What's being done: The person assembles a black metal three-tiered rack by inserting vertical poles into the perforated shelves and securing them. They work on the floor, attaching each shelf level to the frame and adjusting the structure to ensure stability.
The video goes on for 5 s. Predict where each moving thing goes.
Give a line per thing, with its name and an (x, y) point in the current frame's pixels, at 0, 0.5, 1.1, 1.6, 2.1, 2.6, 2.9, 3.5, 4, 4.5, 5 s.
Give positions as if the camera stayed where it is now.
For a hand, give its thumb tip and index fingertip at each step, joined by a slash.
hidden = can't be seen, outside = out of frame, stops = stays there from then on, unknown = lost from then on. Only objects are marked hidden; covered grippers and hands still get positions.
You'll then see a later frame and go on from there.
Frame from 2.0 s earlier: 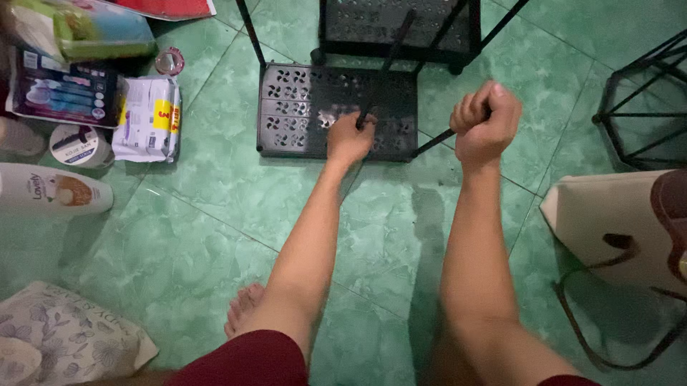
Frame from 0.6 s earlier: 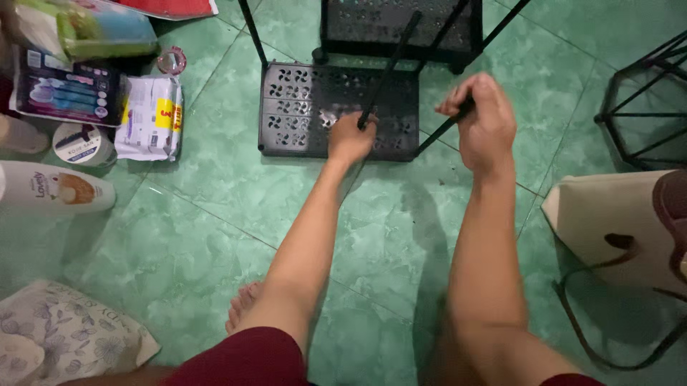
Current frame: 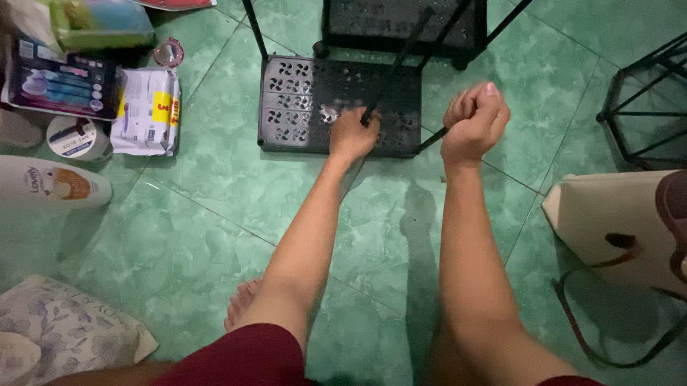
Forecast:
black perforated shelf with attached poles: (340, 106) (341, 106) (342, 106) (343, 105) (344, 105) (345, 103) (344, 104) (340, 104) (342, 105) (343, 105) (358, 112)
black metal pole: (397, 65) (395, 59) (395, 63) (394, 67) (397, 60) (396, 63) (394, 64) (390, 61) (392, 61) (392, 55) (333, 87)
left hand: (376, 119)/(371, 115) (375, 118)/(376, 115) (375, 118)/(375, 114) (376, 116)/(369, 119) (377, 116)/(372, 112) (377, 114)/(369, 119) (376, 115)/(375, 114) (375, 109)/(366, 113) (376, 111)/(367, 114) (376, 107)/(364, 108) (344, 88)/(329, 91)
right hand: (494, 86)/(472, 115) (494, 90)/(479, 118) (489, 97)/(470, 124) (481, 105)/(480, 130) (498, 93)/(472, 114) (487, 94)/(476, 121) (485, 94)/(477, 121) (476, 95)/(476, 118) (475, 96)/(477, 121) (477, 83)/(475, 108) (479, 78)/(464, 113)

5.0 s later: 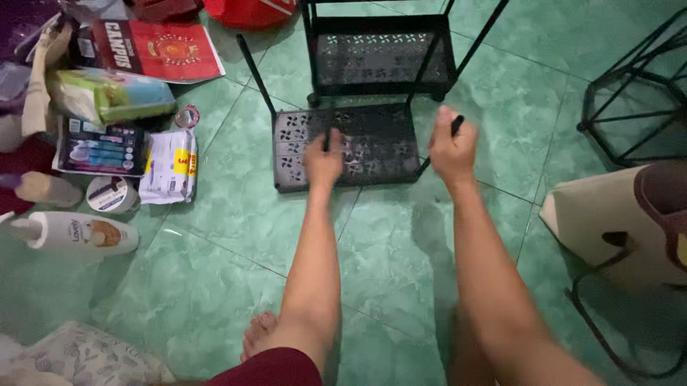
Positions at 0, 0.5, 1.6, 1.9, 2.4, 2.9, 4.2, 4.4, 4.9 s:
black perforated shelf with attached poles: (348, 146) (388, 159) (386, 151) (382, 152) (385, 147) (387, 142) (383, 141) (387, 145) (390, 150)
black metal pole: (327, 129) (283, 116) (293, 130) (297, 136) (311, 133) (315, 127) (318, 126) (324, 131) (341, 130)
left hand: (337, 128)/(325, 132) (291, 121)/(291, 113) (308, 119)/(313, 118) (306, 123)/(310, 120) (313, 124)/(316, 122) (315, 128)/(311, 118) (312, 123)/(309, 117) (310, 121)/(306, 116) (324, 128)/(308, 117)
right hand: (442, 110)/(436, 138) (547, 108)/(555, 107) (493, 30)/(484, 52) (426, 62)/(441, 49) (288, 50)/(301, 76) (288, 52)/(300, 73) (284, 65)/(298, 83) (323, 88)/(319, 82) (334, 126)/(329, 134)

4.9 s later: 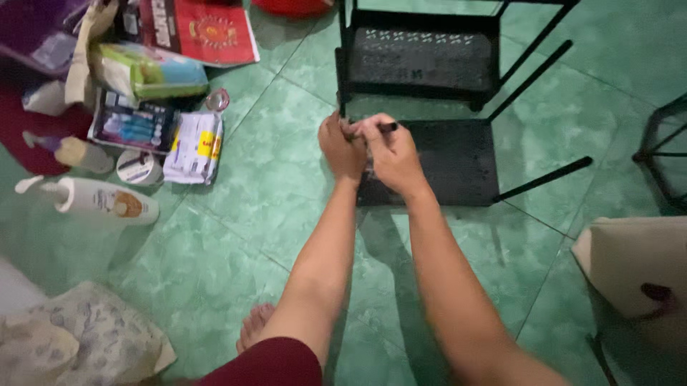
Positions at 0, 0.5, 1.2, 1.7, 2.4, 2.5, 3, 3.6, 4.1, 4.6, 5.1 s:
black perforated shelf with attached poles: (429, 162) (429, 162) (422, 155) (420, 154) (419, 156) (419, 156) (371, 145) (277, 21) (261, 29) hidden hidden
black metal pole: (374, 129) (477, 98) (446, 127) (459, 171) (495, 132) (497, 133) (449, 127) (399, 74) (464, 110) hidden hidden
left hand: (355, 123)/(340, 110) (422, 153)/(422, 143) (388, 161)/(377, 135) (362, 149)/(337, 138) (354, 143)/(348, 145) (352, 141)/(350, 145) (298, 124)/(309, 140) (178, 23)/(186, 48) (72, 115)/(98, 86) unknown
right hand: (366, 126)/(360, 133) (449, 81)/(450, 123) (430, 151)/(442, 153) (456, 140)/(459, 146) (487, 142)/(489, 141) (487, 144)/(490, 140) (443, 131)/(449, 128) (391, 55)/(410, 50) (453, 79)/(471, 75) unknown

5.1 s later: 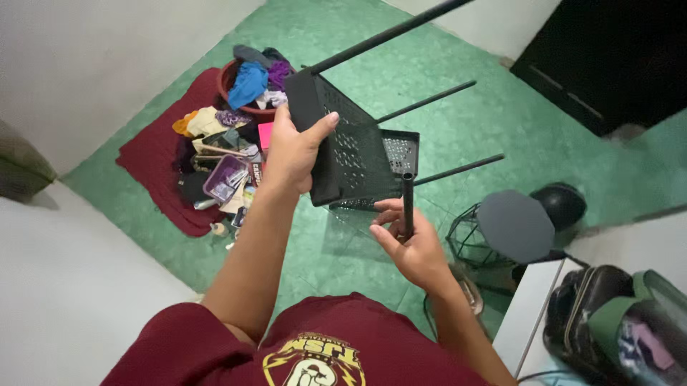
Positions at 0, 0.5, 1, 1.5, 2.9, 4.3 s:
black perforated shelf with attached poles: (341, 145) (369, 155) (372, 177) (384, 165) (329, 127) (376, 129)
black metal pole: (408, 208) (440, 216) (436, 238) (435, 224) (441, 244) (433, 272)
left hand: (335, 117)/(315, 99) (382, 121)/(365, 110) (379, 152)/(367, 142) (403, 199)/(407, 190) (256, 137)/(265, 142) (325, 132)/(327, 162)
right hand: (374, 230)/(378, 205) (390, 227)/(407, 196) (373, 227)/(412, 209) (384, 229)/(417, 209) (451, 266)/(453, 260) (415, 270)/(416, 250)

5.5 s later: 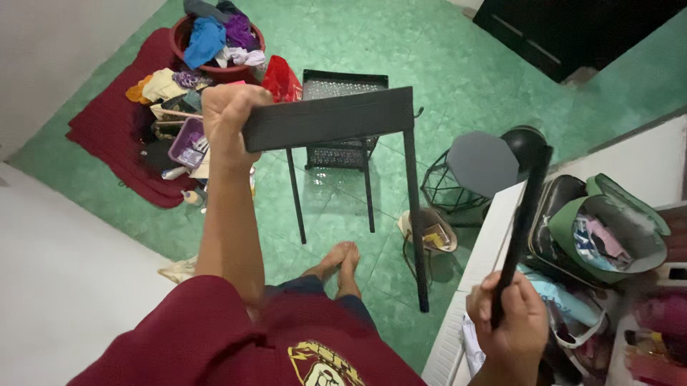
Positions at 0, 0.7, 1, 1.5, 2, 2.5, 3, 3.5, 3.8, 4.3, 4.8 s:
black perforated shelf with attached poles: (327, 120) (319, 140) (329, 145) (356, 180) (398, 191) (407, 209) (412, 213) (419, 215) (426, 218) (435, 221) (434, 221)
black metal pole: (522, 234) (466, 171) (479, 183) (424, 180) (456, 155) (411, 158) (421, 160) (419, 168) (425, 169) (436, 165) (447, 178)
left hand: (245, 100)/(262, 121) (228, 116)/(245, 140) (244, 126)/(264, 148) (355, 146)/(347, 148) (340, 139)/(329, 162) (374, 164)/(349, 177) (369, 161)/(350, 177) (370, 163)/(351, 176) (373, 165)/(353, 179) (376, 167)/(358, 183) (384, 170)/(365, 182)
right hand: (515, 284)/(491, 285) (412, 245)/(429, 253) (402, 255)/(421, 259) (374, 228)/(391, 236) (404, 206)/(413, 190) (383, 219)/(394, 180) (392, 222)/(405, 188) (398, 225)/(410, 191) (402, 227)/(414, 193) (410, 233)/(423, 195) (414, 236)/(436, 210)

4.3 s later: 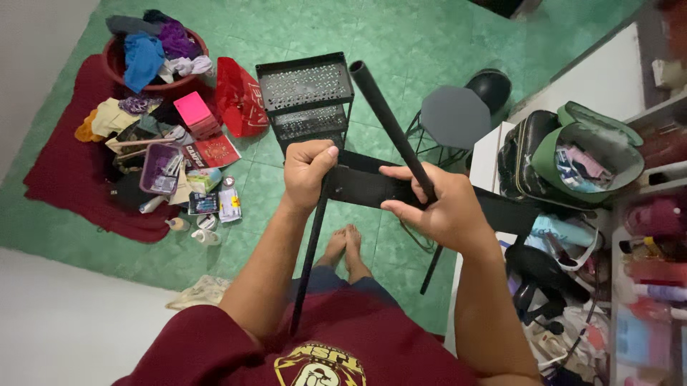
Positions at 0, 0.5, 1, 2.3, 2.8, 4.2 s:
black perforated shelf with attached poles: (408, 191) (407, 192) (384, 167) (326, 131) (318, 163) (288, 131)
black metal pole: (393, 133) (408, 143) (384, 151) (460, 171) (511, 130) (458, 206)
left hand: (334, 150)/(321, 171) (342, 152)/(326, 170) (358, 154)/(345, 168) (283, 103)/(291, 133) (316, 156)/(306, 106) (300, 164)/(285, 151)
right hand: (384, 211)/(388, 168) (389, 212)/(405, 180) (375, 206)/(395, 178) (432, 225)/(418, 229) (451, 190)/(459, 201) (462, 185)/(450, 212)

